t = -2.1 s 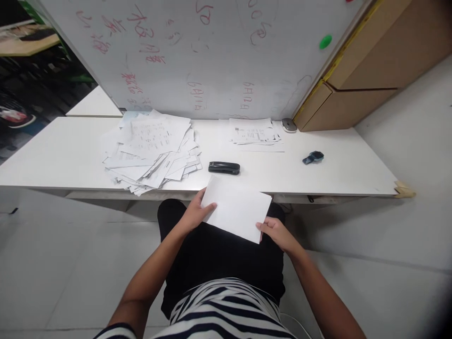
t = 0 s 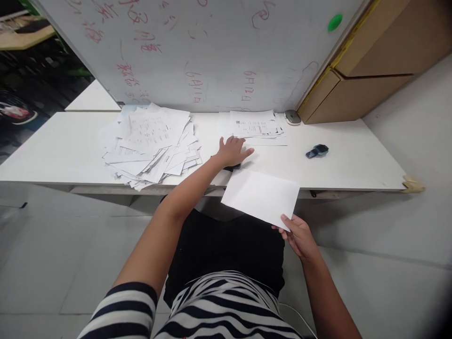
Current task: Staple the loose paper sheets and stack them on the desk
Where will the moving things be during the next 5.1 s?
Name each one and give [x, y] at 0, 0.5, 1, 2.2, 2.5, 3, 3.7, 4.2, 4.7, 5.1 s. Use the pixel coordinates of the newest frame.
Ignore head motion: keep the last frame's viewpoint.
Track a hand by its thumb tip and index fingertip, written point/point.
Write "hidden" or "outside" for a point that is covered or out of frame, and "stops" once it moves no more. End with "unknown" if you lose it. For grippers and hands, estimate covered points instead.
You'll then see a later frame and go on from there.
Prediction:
black stapler: [227, 166] [226, 165] [227, 163] [221, 162] [221, 162] [224, 160] [222, 158] [222, 158] [218, 162] [219, 161]
blank white paper sheets: [261, 197] [262, 196] [261, 195] [275, 182] [271, 183] [257, 117] [254, 124] stops
left hand: [254, 147]/[247, 141] [252, 154]/[245, 146] [248, 150]/[245, 147] [224, 167]/[223, 160] [224, 167]/[223, 160] [226, 167]/[221, 162] [226, 166]/[221, 161] [226, 166]/[221, 161] [215, 157]/[205, 141] [162, 150]/[156, 141]
right hand: [281, 214]/[279, 220] [282, 214]/[280, 220] [281, 214]/[279, 219] [307, 201]/[304, 200] [304, 198]/[300, 197] [282, 119]/[279, 123] [274, 126]/[283, 119] [262, 130]/[270, 125] [247, 148]/[251, 137] [249, 146]/[252, 136]

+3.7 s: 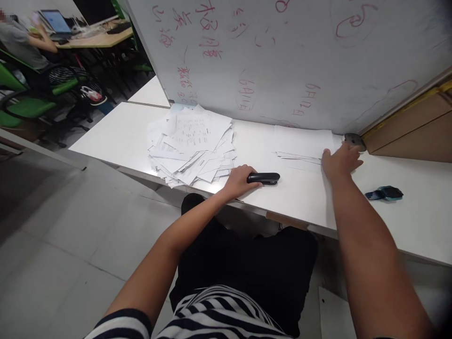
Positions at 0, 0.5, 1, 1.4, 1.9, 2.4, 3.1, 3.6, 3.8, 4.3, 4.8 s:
black stapler: [263, 178] [263, 179] [261, 191] stops
paper sheets printed with a table: hidden hidden hidden [193, 130] [198, 136] [194, 137] [256, 195] [250, 183] [239, 203] [253, 211] [271, 219]
left hand: [262, 184]/[256, 177] [262, 185]/[256, 177] [254, 174]/[246, 154] [199, 152]/[196, 141] [193, 143]/[193, 144] [192, 129]/[193, 132] [243, 208]/[256, 202] [188, 155]/[186, 148] [182, 154]/[184, 146] [206, 171]/[210, 170] [251, 234]/[259, 190]
right hand: [328, 150]/[343, 144] [312, 152]/[323, 146] [290, 169]/[296, 157] [293, 168]/[298, 156] [296, 168]/[298, 158] [298, 166]/[299, 158] [270, 191]/[258, 180] [261, 200]/[256, 182] [267, 204]/[258, 186] [270, 209]/[280, 168] [287, 206]/[288, 206]

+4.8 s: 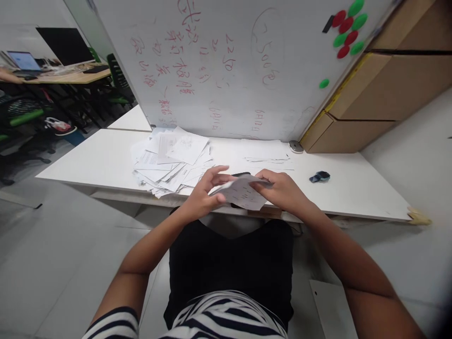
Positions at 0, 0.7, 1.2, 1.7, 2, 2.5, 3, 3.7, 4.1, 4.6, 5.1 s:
paper sheets printed with a table: [242, 191] [253, 177] [259, 183] [259, 186] [260, 192] [283, 216] [278, 212] [272, 212] [272, 213] [273, 214] [273, 209]
left hand: [227, 196]/[230, 171] [240, 182]/[239, 179] [241, 186]/[241, 184] [243, 185]/[242, 181] [246, 190]/[246, 189] [241, 182]/[241, 174] [240, 187]/[238, 181] [240, 188]/[239, 183] [242, 188]/[241, 180] [259, 171]/[252, 168] [261, 179]/[255, 170]
right hand: [251, 183]/[253, 185] [271, 180]/[278, 167] [271, 186]/[271, 180] [272, 188]/[269, 184] [274, 199]/[273, 197] [293, 225]/[292, 225] [291, 219]/[289, 216] [285, 219]/[284, 217] stops

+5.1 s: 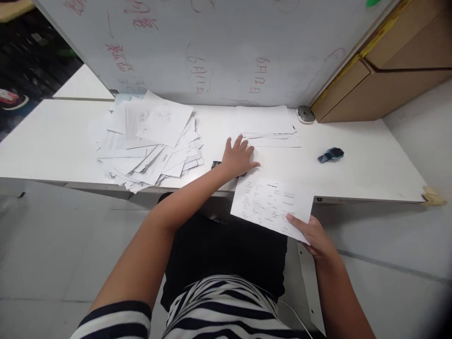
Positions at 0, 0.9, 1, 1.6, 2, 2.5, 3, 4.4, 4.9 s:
paper sheets printed with a table: [273, 203] [306, 218] [299, 214] [288, 210] [286, 134] [272, 127] [264, 123] [269, 126] [269, 126]
paper sheets printed with text lines: hidden hidden hidden hidden hidden hidden hidden [166, 126] [146, 103]
left hand: [260, 166]/[252, 153] [235, 175]/[232, 161] [235, 175]/[232, 162] [235, 175]/[230, 167] [235, 173]/[230, 165] [237, 173]/[230, 164] [236, 173]/[230, 164] [175, 143]/[159, 131] [142, 132]/[139, 129]
right hand: [288, 216]/[284, 210] [321, 231]/[317, 217] [315, 228]/[312, 215] [303, 221]/[301, 211] [298, 142]/[300, 137] unknown

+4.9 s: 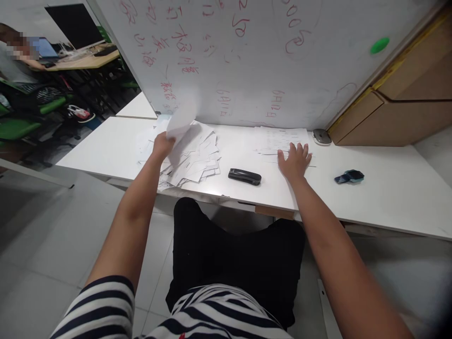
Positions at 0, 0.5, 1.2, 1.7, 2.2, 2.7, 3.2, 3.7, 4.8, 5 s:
paper sheets printed with text lines: [182, 119] [167, 113] [205, 171] [239, 182] [247, 182] [247, 183] [246, 184] [288, 213] [282, 212] [281, 213]
left hand: [175, 140]/[173, 138] [166, 134]/[162, 131] [183, 182]/[174, 189] [218, 182]/[219, 179] [226, 185]/[225, 175] [230, 182]/[231, 178] [233, 185]/[232, 182] [237, 177]/[238, 174] [252, 182]/[250, 175] [252, 182]/[250, 175]
right hand: [281, 152]/[291, 144] [281, 152]/[290, 145] [250, 184]/[262, 155] [260, 188]/[258, 186] [263, 189]/[263, 182] [261, 192]/[258, 186] [264, 194]/[261, 191] [304, 230]/[304, 225] [301, 226]/[297, 222] [300, 226]/[297, 222]

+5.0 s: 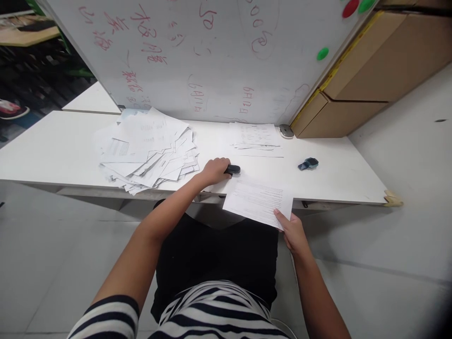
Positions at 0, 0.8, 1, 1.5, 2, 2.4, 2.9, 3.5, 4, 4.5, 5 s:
paper sheets printed with text lines: [258, 202] [260, 199] [258, 199] [260, 198] [253, 196] [267, 204] [272, 201] [283, 151] [268, 140] [257, 133] [255, 134]
left hand: [230, 176]/[228, 169] [250, 152]/[242, 139] [251, 155]/[242, 144] [247, 159]/[245, 149] [248, 150]/[243, 147] [228, 174]/[228, 168] [224, 173]/[225, 168] [226, 172]/[224, 165] stops
right hand: [275, 210]/[272, 208] [275, 209]/[273, 206] [275, 210]/[273, 207] [275, 209]/[274, 206] [271, 206]/[268, 204] [288, 212]/[284, 208] [291, 211]/[287, 204] [294, 156]/[294, 151] unknown

